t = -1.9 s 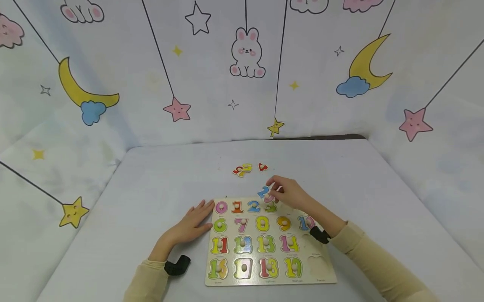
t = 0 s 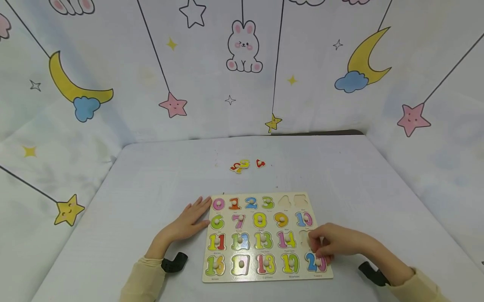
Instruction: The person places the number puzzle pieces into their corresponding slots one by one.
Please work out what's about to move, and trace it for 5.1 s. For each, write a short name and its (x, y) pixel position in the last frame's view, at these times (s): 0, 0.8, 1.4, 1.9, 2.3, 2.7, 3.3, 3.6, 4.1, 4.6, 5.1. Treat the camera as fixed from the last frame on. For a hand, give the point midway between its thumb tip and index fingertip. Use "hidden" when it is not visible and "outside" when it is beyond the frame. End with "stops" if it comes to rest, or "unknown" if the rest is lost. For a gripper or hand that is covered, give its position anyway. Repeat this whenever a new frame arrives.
yellow and red number 15 puzzle piece: (236, 168) (236, 168) (236, 168) hidden hidden hidden (245, 176) (253, 176) (274, 183) (300, 213) (310, 236)
right hand: (318, 256) (307, 252) (254, 183) (236, 171) (241, 174) (243, 179) (246, 179) (253, 178) (276, 178) (301, 207) (311, 229)

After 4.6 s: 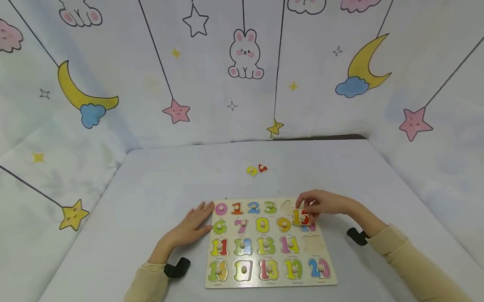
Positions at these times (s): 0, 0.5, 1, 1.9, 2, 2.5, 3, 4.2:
yellow and red number 15 puzzle piece: (302, 217) (313, 240) stops
right hand: (303, 212) (314, 234) (315, 239) (313, 239) (312, 239) (292, 208) (261, 173) (250, 171)

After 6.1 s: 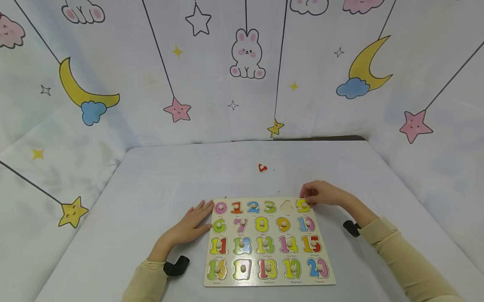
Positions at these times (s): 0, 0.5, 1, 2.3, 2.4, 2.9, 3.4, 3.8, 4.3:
red number 4 puzzle piece: (263, 168) (263, 168) (263, 168) (261, 167) (261, 167) (264, 172) (280, 181) (285, 195) (286, 206)
right hand: (305, 201) (305, 202) (303, 204) (263, 170) (264, 170) (268, 172) (280, 179) (286, 191) (288, 202)

